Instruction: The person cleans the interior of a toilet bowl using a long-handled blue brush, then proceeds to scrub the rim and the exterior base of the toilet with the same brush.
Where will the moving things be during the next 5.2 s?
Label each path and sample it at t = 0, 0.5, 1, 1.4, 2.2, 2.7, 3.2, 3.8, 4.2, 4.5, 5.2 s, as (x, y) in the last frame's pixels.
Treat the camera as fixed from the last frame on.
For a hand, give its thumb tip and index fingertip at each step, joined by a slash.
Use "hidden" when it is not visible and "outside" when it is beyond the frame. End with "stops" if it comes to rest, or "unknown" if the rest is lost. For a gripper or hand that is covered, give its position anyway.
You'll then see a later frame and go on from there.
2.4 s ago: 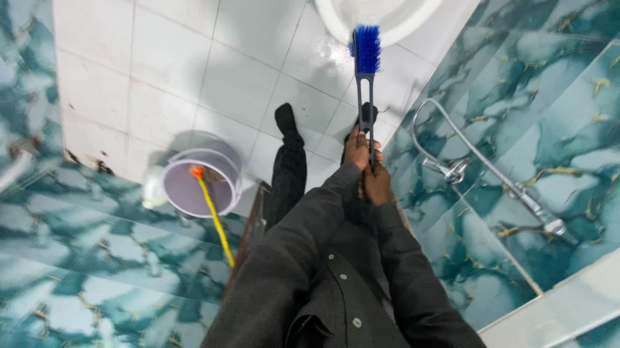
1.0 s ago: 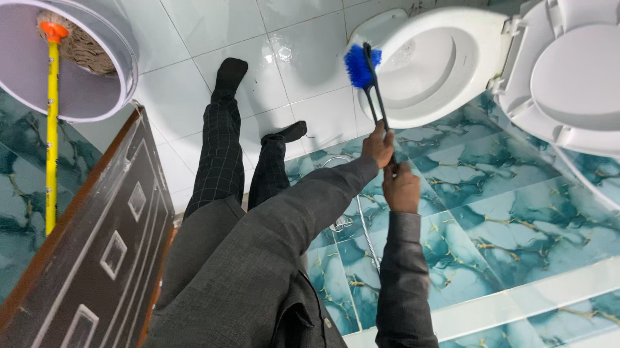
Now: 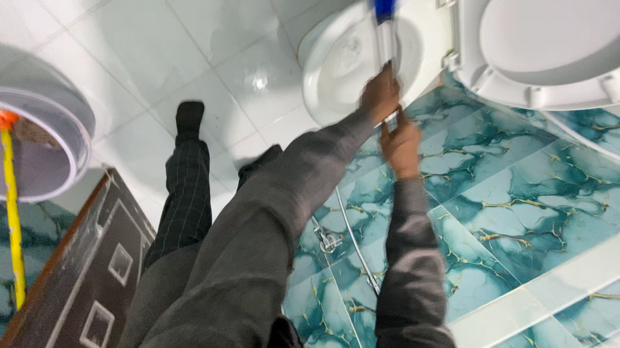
blue toilet brush: (387, 46) (422, 83) (445, 112) (444, 112) (445, 122) (447, 113) (460, 105) (442, 111) (392, 147) (408, 172) (409, 73)
left hand: (397, 78)/(393, 54) (419, 119)/(416, 97) (438, 140)/(438, 124) (437, 138)/(438, 122) (433, 149)/(434, 132) (439, 137)/(438, 122) (453, 135)/(449, 114) (434, 143)/(433, 123) (390, 167)/(385, 159) (391, 196)/(397, 179) (395, 112)/(399, 89)
right hand: (382, 121)/(395, 104) (396, 154)/(407, 147) (421, 169)/(429, 164) (419, 164)/(428, 159) (416, 174)/(424, 170) (427, 166)/(436, 160) (443, 162)/(455, 153) (420, 167)/(432, 160) (383, 185)/(385, 181) (371, 207)/(378, 203) (380, 138)/(393, 127)

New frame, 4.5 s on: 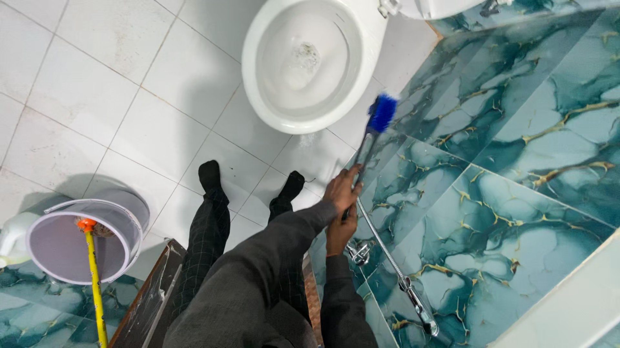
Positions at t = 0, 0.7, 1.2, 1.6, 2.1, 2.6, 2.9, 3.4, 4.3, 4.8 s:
blue toilet brush: (366, 150) (292, 53) (311, 76) (309, 64) (279, 74) (266, 102) (277, 61) (267, 181) (308, 163) (263, 144)
left hand: (358, 184)/(358, 164) (308, 97)/(299, 73) (315, 117)/(312, 94) (309, 107)/(306, 83) (296, 113)/(284, 91) (288, 134)/(275, 112) (294, 106)/(284, 83) (286, 216)/(274, 196) (329, 192)/(325, 178) (286, 173)/(274, 148)
right hand: (340, 205)/(351, 198) (298, 129)/(309, 112) (301, 148)/(314, 134) (300, 140)/(311, 128) (295, 149)/(300, 131) (287, 168)/(292, 152) (293, 144)/(300, 131) (284, 252)/(292, 233) (313, 227)/(321, 212) (277, 205)/(284, 190)

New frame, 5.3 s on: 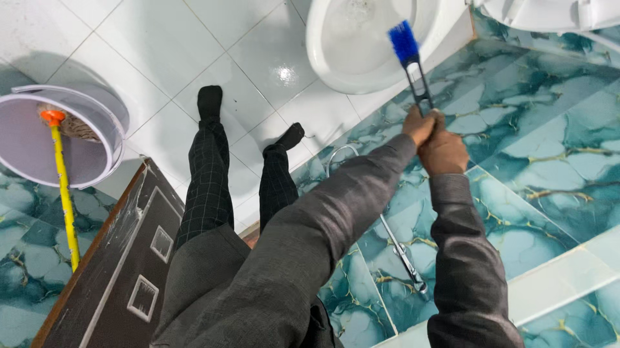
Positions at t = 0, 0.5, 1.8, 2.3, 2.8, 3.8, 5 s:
blue toilet brush: (418, 82) (429, 70) (360, 89) (402, 52) (380, 57) (391, 46) (354, 99)
left hand: (436, 112)/(420, 110) (438, 121)/(426, 113) (375, 121)/(375, 121) (351, 98)/(358, 101) (326, 106)/(337, 113) (320, 94)/(338, 102) (324, 100)/(337, 110)
right hand: (425, 136)/(438, 119) (446, 118)/(458, 100) (385, 134)/(376, 141) (403, 74)/(388, 71) (379, 83)/(363, 81) (379, 80)/(362, 76) (345, 147)/(332, 150)

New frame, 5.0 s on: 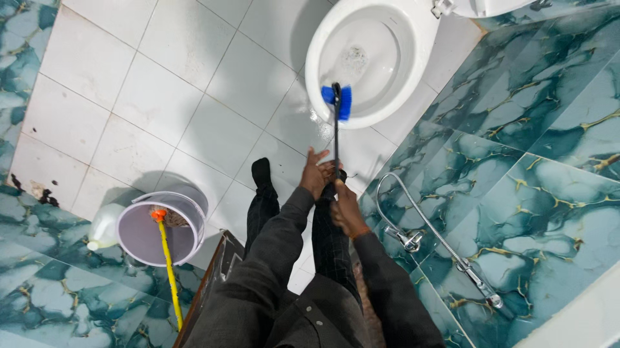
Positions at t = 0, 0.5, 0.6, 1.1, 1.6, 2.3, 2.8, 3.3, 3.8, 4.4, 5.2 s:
blue toilet brush: (336, 138) (401, 137) (429, 104) (399, 138) (400, 125) (569, 13) (605, 19) outside outside outside (562, 12)
left hand: (310, 148)/(329, 151) (342, 175)/(354, 179) (342, 176)/(354, 180) (346, 178)/(356, 181) (338, 181)/(348, 184) (394, 167)/(399, 170) (404, 159)/(406, 162) (415, 155)/(418, 158) (618, 54)/(578, 33) outside/(591, 2) (565, 90)/(532, 64)
right hand: (341, 182)/(331, 188) (424, 185)/(436, 166) (449, 156)/(456, 132) (406, 190)/(413, 171) (389, 174)/(399, 165) (564, 108)/(590, 78) (607, 101)/outside (619, 65)/outside (598, 77)/(599, 87) outside (538, 114)/(534, 116)

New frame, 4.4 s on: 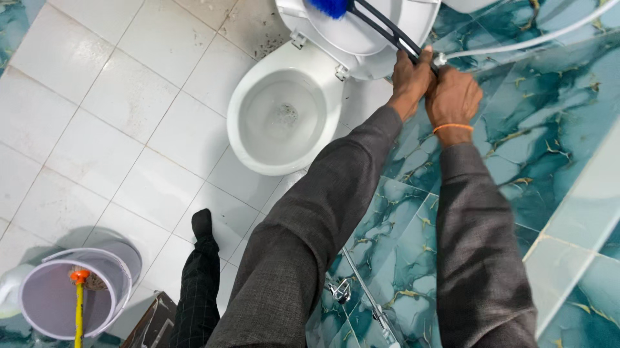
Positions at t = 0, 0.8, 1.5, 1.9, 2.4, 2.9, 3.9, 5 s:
blue toilet brush: (378, 21) (388, 63) (327, 114) (280, 184) (261, 212) (256, 234) (290, 222) (326, 180)
white toilet seat: (356, 27) (356, 27) (306, 75) (284, 127) stops
left hand: (430, 50)/(418, 54) (407, 126)/(383, 105) (339, 159)/(323, 141) (291, 235)/(292, 229) (274, 252)/(275, 244) (267, 267)/(270, 261) (299, 260)/(292, 250) (332, 211)/(323, 209)
right hand: (434, 77)/(441, 80) (394, 147)/(395, 149) (330, 173)/(326, 183) (286, 232)/(285, 237) (273, 263)/(266, 276) (260, 286)/(253, 300) (294, 284)/(301, 273) (329, 238)/(322, 249)

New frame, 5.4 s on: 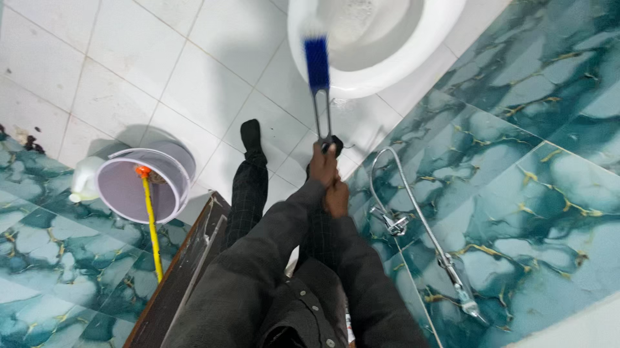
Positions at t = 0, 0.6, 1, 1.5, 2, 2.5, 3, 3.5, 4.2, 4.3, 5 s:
blue toilet brush: (322, 111) (288, 99) (350, 7) (362, 9) (378, 0) outside (386, 6) (379, 32) (334, 131) (328, 135) (286, 137)
left hand: (334, 148)/(326, 144) (311, 128)/(307, 129) (350, 51)/(342, 50) (367, 54)/(360, 50) (377, 45)/(369, 51) (391, 41)/(383, 46) (386, 50)/(379, 56) (382, 81)/(374, 84) (338, 167)/(334, 161) (331, 171)/(322, 164) (293, 170)/(289, 167)
right hand: (329, 174)/(329, 178) (316, 159)/(317, 151) (344, 96)/(339, 102) (356, 99)/(348, 105) (366, 93)/(358, 94) (378, 89)/(372, 91) (371, 102)/(363, 109) (362, 124)/(357, 127) (329, 195)/(324, 204) (326, 200)/(315, 210) (294, 199)/(290, 207)

